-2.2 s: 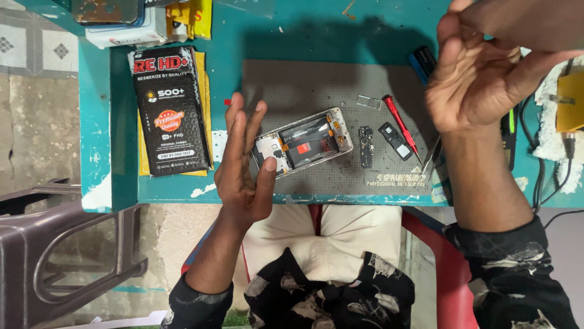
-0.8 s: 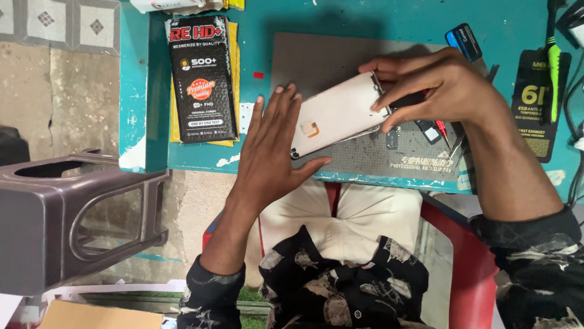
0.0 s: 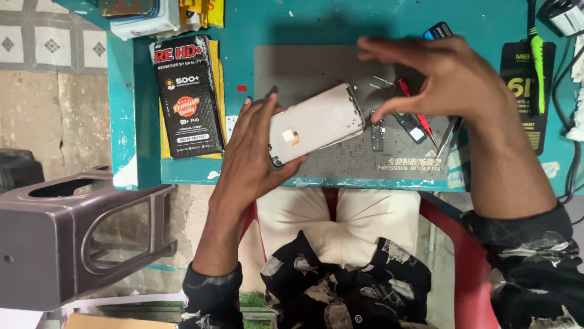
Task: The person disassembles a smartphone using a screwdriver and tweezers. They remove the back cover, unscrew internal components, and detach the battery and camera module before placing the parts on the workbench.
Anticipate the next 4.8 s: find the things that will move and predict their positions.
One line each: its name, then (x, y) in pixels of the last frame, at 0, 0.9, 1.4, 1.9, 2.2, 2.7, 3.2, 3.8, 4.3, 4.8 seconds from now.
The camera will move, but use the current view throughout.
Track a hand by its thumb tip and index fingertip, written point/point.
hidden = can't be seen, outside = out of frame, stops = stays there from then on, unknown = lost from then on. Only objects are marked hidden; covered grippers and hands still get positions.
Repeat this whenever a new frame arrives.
rose-gold phone back cover: (316, 124) (294, 77) (283, 74) (291, 75) (288, 75) (294, 69) (290, 76) stops
opened smartphone body: (318, 129) (302, 80) (289, 77) (297, 80) (294, 79) hidden hidden hidden hidden hidden
small black circuit board: (377, 136) (377, 136) (377, 136) (377, 136) (377, 136) (377, 136) (381, 125) (375, 126) (338, 111) (321, 111)
tiny silver connector: (356, 87) (356, 87) (356, 87) (356, 87) (356, 87) (356, 87) (370, 71) (391, 48) (377, 72) (367, 91)
left hand: (301, 158)/(272, 94) (295, 118)/(229, 63) (290, 111)/(220, 71) (299, 110)/(239, 72) (301, 110)/(243, 71) (321, 123)/(301, 93) (381, 141)/(378, 107) (387, 145)/(374, 113) (337, 118)/(333, 84) (314, 114)/(328, 78)
right hand: (379, 121)/(367, 41) (380, 87)/(380, 28) (385, 78)/(389, 35) (384, 81)/(388, 58) (381, 85)/(379, 65) (372, 85)/(354, 74) (372, 76)/(374, 70) (397, 54)/(396, 47) (382, 74)/(384, 66) (377, 93)/(373, 84)

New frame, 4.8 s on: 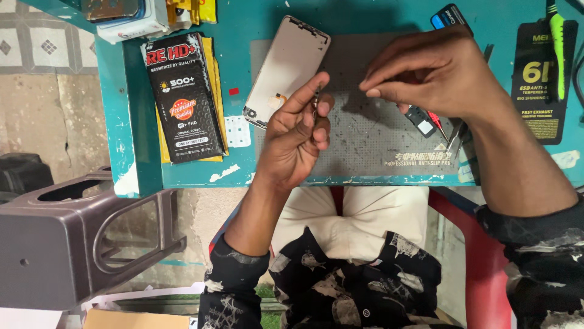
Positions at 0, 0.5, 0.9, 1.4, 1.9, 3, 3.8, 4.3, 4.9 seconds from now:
small black circuit board: (317, 111) (334, 107) (334, 102) (336, 102) (315, 111) (374, 218) (384, 221) stops
black speaker module with white label: (421, 121) (421, 121) (421, 121) (421, 121) (421, 114) (295, 81) (283, 89) stops
SIM card tray: (385, 78) (385, 78) (385, 78) (385, 78) (385, 78) (385, 78) (385, 78) (378, 74) (278, 70)
tiny silver connector: (362, 90) (344, 107) (340, 103) (348, 107) hidden hidden hidden hidden hidden
left hand: (310, 115)/(324, 76) (331, 114)/(332, 95) (334, 113)/(333, 96) (338, 111)/(337, 98) (327, 122)/(323, 107) (376, 226)/(380, 216) stops
right hand: (374, 90)/(370, 82) (359, 108)/(354, 98) (351, 105)/(345, 92) (357, 108)/(354, 98) (415, 131)/(438, 98) (318, 85)/(316, 79) (398, 93)/(404, 72) (388, 89)/(399, 75) (315, 66)/(321, 53)

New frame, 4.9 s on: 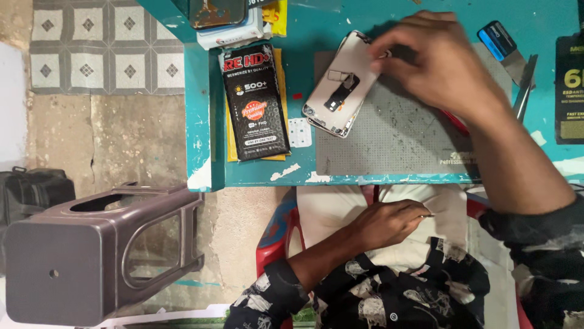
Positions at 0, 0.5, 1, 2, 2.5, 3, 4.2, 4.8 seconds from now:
small black circuit board: (426, 216) (423, 211) (421, 206) (430, 207) (438, 100) (425, 110) (427, 133) (429, 131)
red screwdriver: (454, 120) (452, 114) (526, 84) (543, 109) (503, 95) (500, 92) (494, 106) (502, 100)
metal tweezers: (524, 93) (544, 79) (579, 69) outside stops
left hand: (417, 221)/(426, 214) (416, 218)/(423, 210) (415, 214)/(422, 204) (423, 214)/(430, 205) (425, 115)/(439, 96) (409, 119)/(423, 100) (405, 152)/(420, 130) (409, 145)/(418, 129)
right hand: (375, 67)/(381, 55) (450, 131)/(466, 117) (531, 111)/(538, 108) (547, 127)/(552, 127) (501, 108)/(505, 108) (496, 108)/(502, 109) (488, 118)/(500, 110) (494, 118)/(508, 108)

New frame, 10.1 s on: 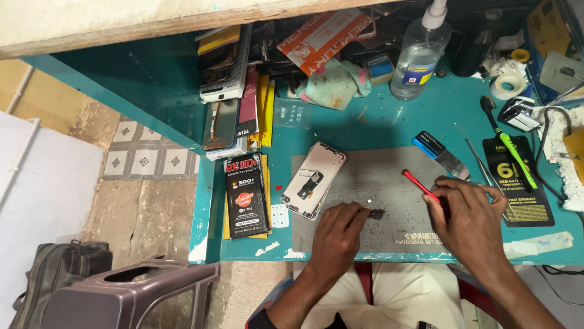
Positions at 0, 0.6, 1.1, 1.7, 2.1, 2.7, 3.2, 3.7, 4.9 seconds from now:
small black circuit board: (375, 214) (376, 214) (376, 215) (376, 215) (375, 215) (377, 215) (377, 215) (377, 213) (389, 226)
red screwdriver: (422, 186) (422, 187) (422, 188) (422, 188) (424, 190) (422, 205) (422, 203) (423, 199) (403, 210)
left hand: (357, 221)/(365, 208) (357, 222)/(366, 209) (357, 225)/(367, 210) (356, 224)/(366, 210) (356, 225)/(366, 210) (357, 223)/(365, 209) (357, 223)/(366, 208) (357, 222)/(366, 208) (367, 227)/(376, 221)
right hand: (427, 201)/(440, 196) (427, 203)/(439, 197) (428, 203)/(439, 197) (429, 203)/(441, 199) (434, 203)/(444, 200) (445, 213)/(433, 194) (440, 206)/(436, 195) (443, 206)/(437, 193) (424, 215)/(415, 204)

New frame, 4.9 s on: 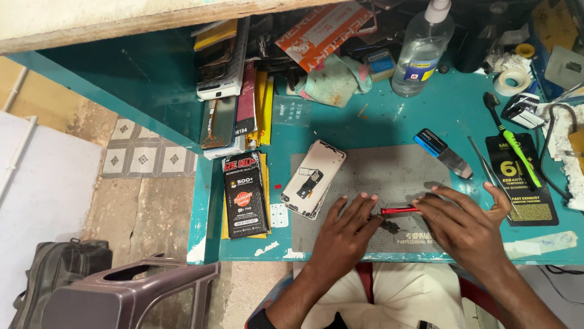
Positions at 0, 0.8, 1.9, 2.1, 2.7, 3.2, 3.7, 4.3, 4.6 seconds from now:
small black circuit board: (389, 226) (392, 234) (393, 237) (393, 238) stops
left hand: (367, 227)/(375, 221) (375, 235)/(383, 225) (374, 236)/(383, 225) (374, 236)/(383, 227) (375, 238)/(384, 229) stops

